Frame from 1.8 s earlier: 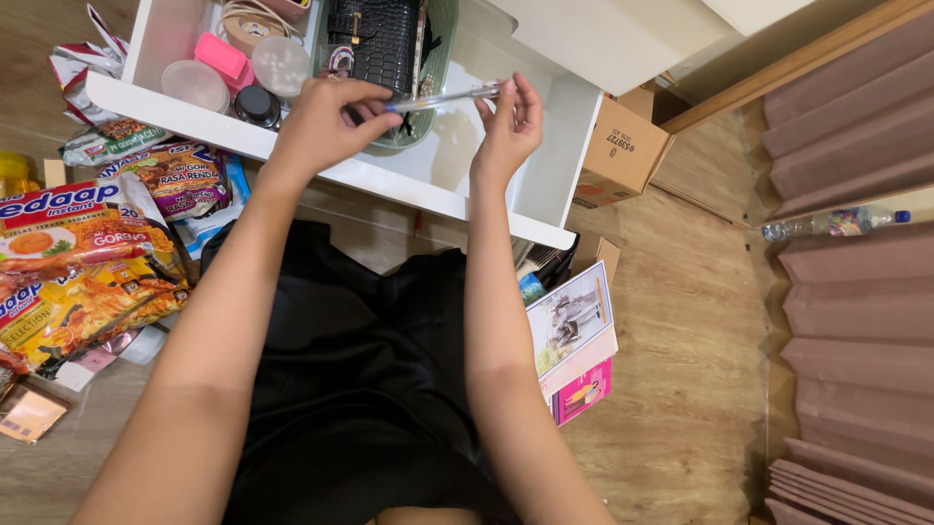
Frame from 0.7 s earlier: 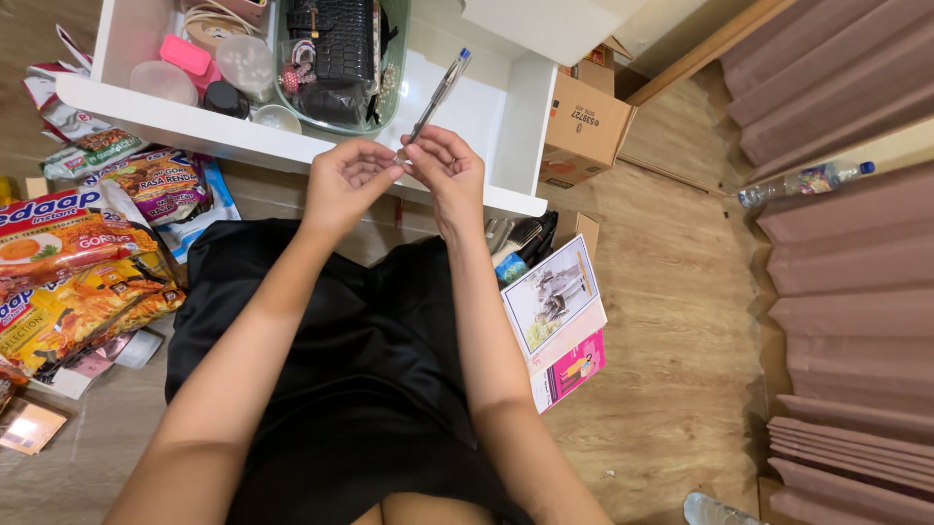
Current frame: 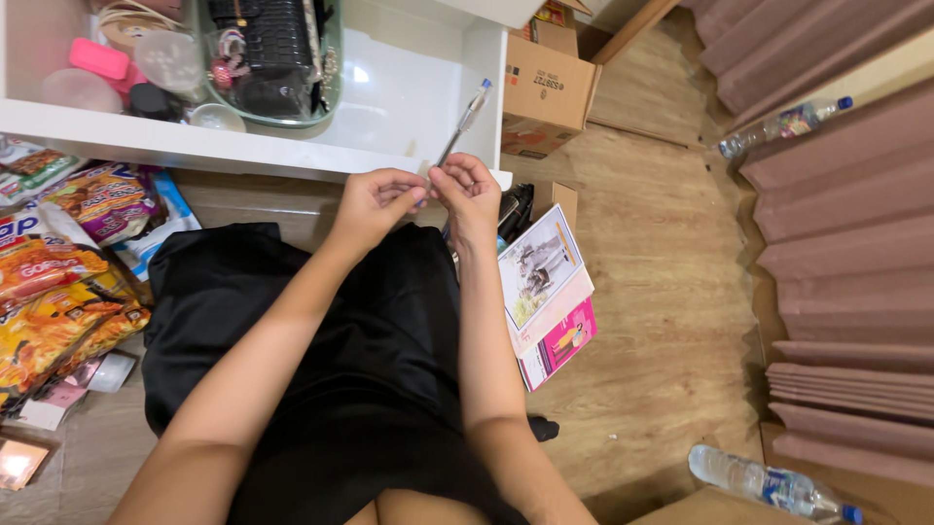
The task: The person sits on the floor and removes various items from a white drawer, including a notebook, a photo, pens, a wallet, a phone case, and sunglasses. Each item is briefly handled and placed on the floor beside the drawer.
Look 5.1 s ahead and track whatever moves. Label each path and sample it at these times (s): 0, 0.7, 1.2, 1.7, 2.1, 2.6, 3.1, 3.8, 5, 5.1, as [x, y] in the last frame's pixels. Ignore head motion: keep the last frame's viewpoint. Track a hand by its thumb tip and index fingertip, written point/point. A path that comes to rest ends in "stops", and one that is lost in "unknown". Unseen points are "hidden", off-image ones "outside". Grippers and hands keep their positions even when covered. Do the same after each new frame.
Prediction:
clear pen with blue cap: [457, 136] [521, 209] [506, 239] [498, 233] hidden hidden hidden hidden hidden hidden
black item in clear plastic packet: [276, 93] [276, 93] [276, 93] [276, 93] [276, 93] [281, 95] [285, 96] [285, 92] [300, 64] [296, 71]
left hand: [419, 193]/[424, 184] [484, 251]/[487, 243] [482, 270]/[482, 263] [482, 267]/[486, 252] [475, 253]/[479, 241] [329, 94]/[335, 81] [235, 71]/[245, 61] [226, 70]/[232, 45] [287, 113]/[269, 67] [291, 122]/[269, 70]
right hand: [437, 173]/[450, 159] [501, 236]/[510, 225] [496, 262]/[498, 253] [491, 260]/[496, 249] [493, 259]/[500, 246] [430, 155]/[434, 133] [285, 112]/[303, 64] [305, 113]/[310, 67] [328, 77]/[341, 38] [326, 78]/[329, 48]

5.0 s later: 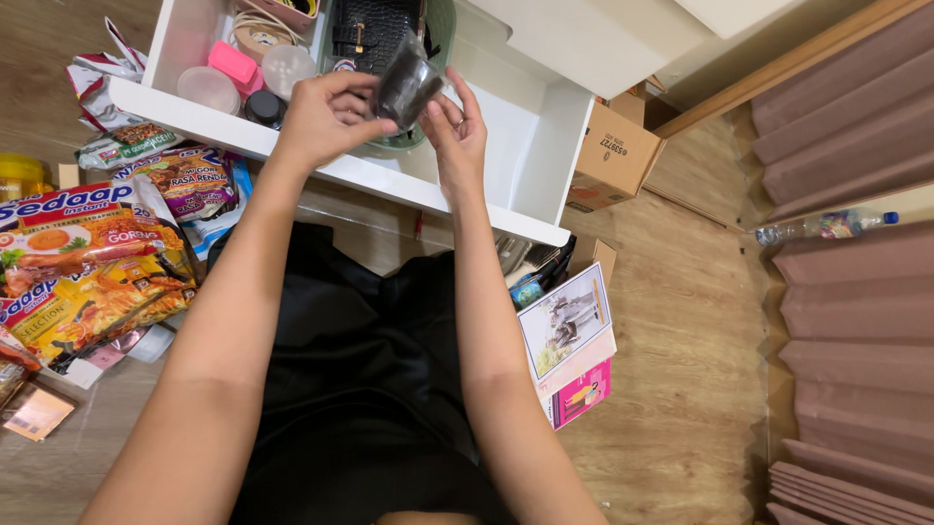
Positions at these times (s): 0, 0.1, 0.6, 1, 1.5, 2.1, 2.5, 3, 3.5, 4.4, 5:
black item in clear plastic packet: [406, 86] [399, 91] [394, 95] [394, 93] [397, 91] [541, 203] [572, 271] [538, 281] [539, 269] stops
left hand: [389, 131]/[382, 86] [391, 140]/[381, 88] [393, 150]/[376, 77] [390, 147]/[380, 86] [394, 145]/[380, 91] [531, 239]/[540, 198] [564, 297]/[574, 265] [534, 301]/[538, 275] [528, 296]/[534, 255] [379, 93]/[388, 76] [335, 81]/[350, 53]
right hand: [433, 105]/[450, 71] [429, 105]/[436, 77] [426, 104]/[422, 83] [421, 110]/[421, 83] [428, 105]/[429, 75] [572, 222]/[573, 204] [596, 293]/[592, 281] [552, 304]/[562, 290] [550, 306]/[559, 295] [440, 153]/[444, 129] [393, 101]/[418, 63]

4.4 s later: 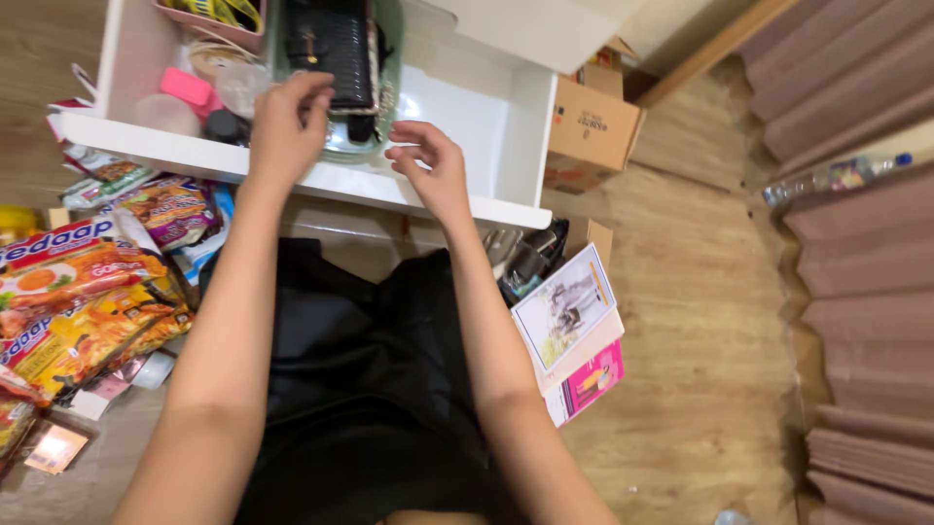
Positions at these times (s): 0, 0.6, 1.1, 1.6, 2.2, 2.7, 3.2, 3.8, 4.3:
black crocodile-pattern wallet: [330, 55] [324, 47] [329, 49] [332, 52] [340, 62] [323, 58] [364, 107] [399, 149] [416, 193]
left hand: [323, 98]/[330, 81] [283, 94]/[294, 65] [288, 98]/[298, 77] [289, 100]/[303, 78] [279, 71]/[266, 38] [275, 65]/[257, 31] [325, 115]/[304, 59] [362, 153]/[361, 100] [362, 133]/[385, 125]
right hand: [394, 150]/[395, 126] [352, 109]/[371, 69] [338, 103]/[353, 85] [353, 102]/[361, 86] [400, 84]/[381, 70] [391, 90]/[371, 61] [413, 141]/[405, 122] [433, 185]/[431, 159] [467, 213]/[462, 193]

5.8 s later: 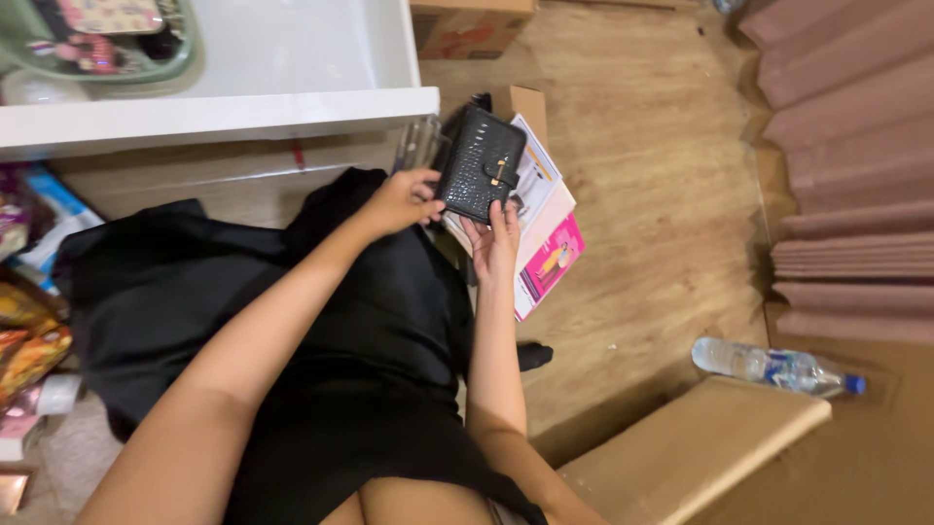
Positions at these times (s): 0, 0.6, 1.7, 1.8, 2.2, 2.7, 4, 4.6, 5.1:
black crocodile-pattern wallet: [480, 166] [488, 169] [460, 186] stops
pink floral phone case: [111, 12] [111, 12] [111, 12] outside outside outside outside stops
left hand: [440, 207]/[441, 179] [453, 204]/[450, 179] outside outside [74, 7]/outside outside outside outside outside
right hand: [498, 203]/[496, 192] [503, 208]/[500, 197] [241, 64]/[225, 19] [185, 44]/outside [162, 25]/outside [151, 21]/outside [158, 19]/outside [157, 15]/outside outside

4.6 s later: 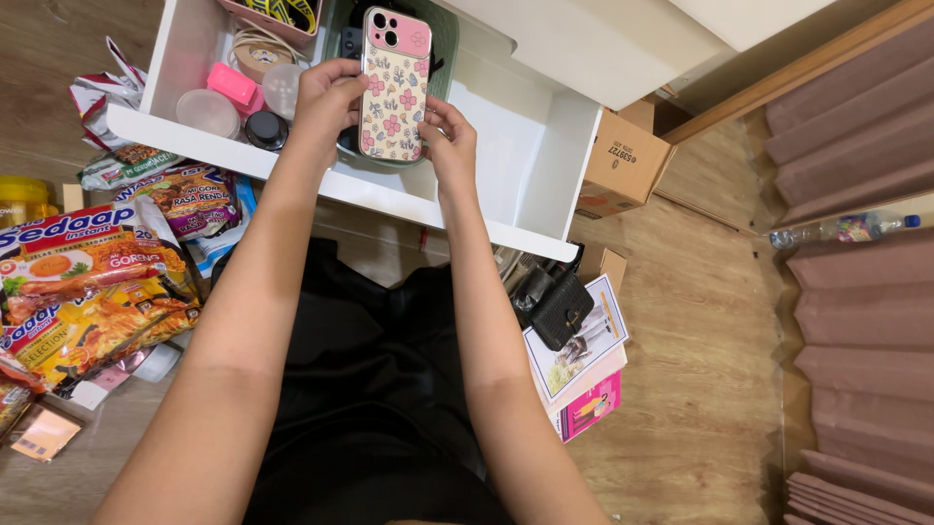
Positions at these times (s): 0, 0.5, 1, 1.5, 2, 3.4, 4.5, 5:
pink floral phone case: [394, 85] [399, 86] [394, 60] [396, 81] [438, 93] [570, 308] stops
left hand: [366, 76]/[371, 72] [374, 87]/[376, 78] [384, 90]/[397, 83] [368, 69]/[379, 57] [403, 93]/[400, 62] [533, 337]/[542, 306] [360, 96]/[366, 64] [362, 92]/[359, 68]
right hand: [422, 126]/[425, 98] [433, 108]/[431, 93] [388, 124]/[394, 98] [441, 105]/[442, 92] [461, 134]/[471, 121] [559, 355]/[564, 345] [431, 134]/[436, 100] [412, 111]/[413, 69]

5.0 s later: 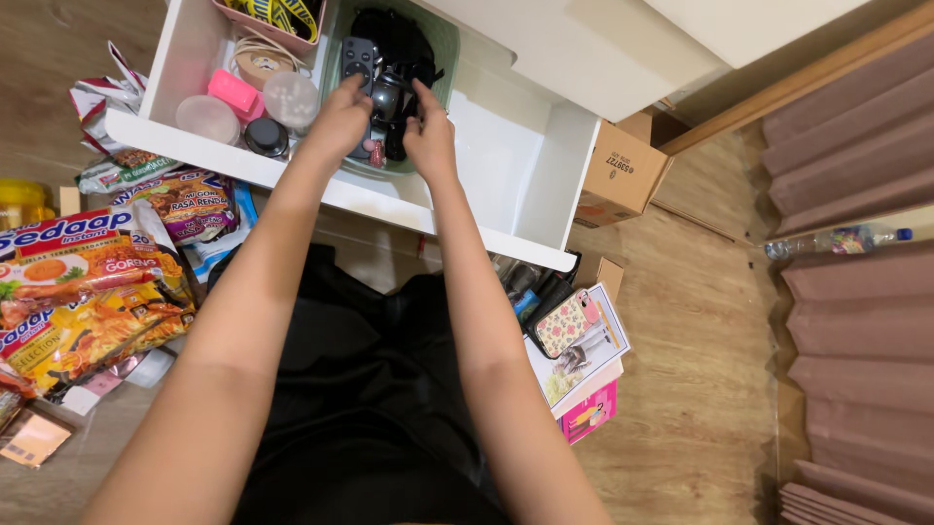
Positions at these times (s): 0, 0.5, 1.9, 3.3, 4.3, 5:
black sunglasses: [387, 88] [389, 95] [398, 87] [454, 177] [446, 148] [427, 105]
left hand: [368, 100]/[365, 77] [375, 105]/[353, 70] [357, 80]/[364, 71] [397, 141]/[401, 133] [385, 120]/[386, 114] [391, 108]/[412, 91]
right hand: [417, 120]/[419, 79] [408, 108]/[418, 84] [452, 89]/[453, 75] [498, 205]/[501, 188] [506, 161]/[498, 155] [449, 145]/[453, 120]

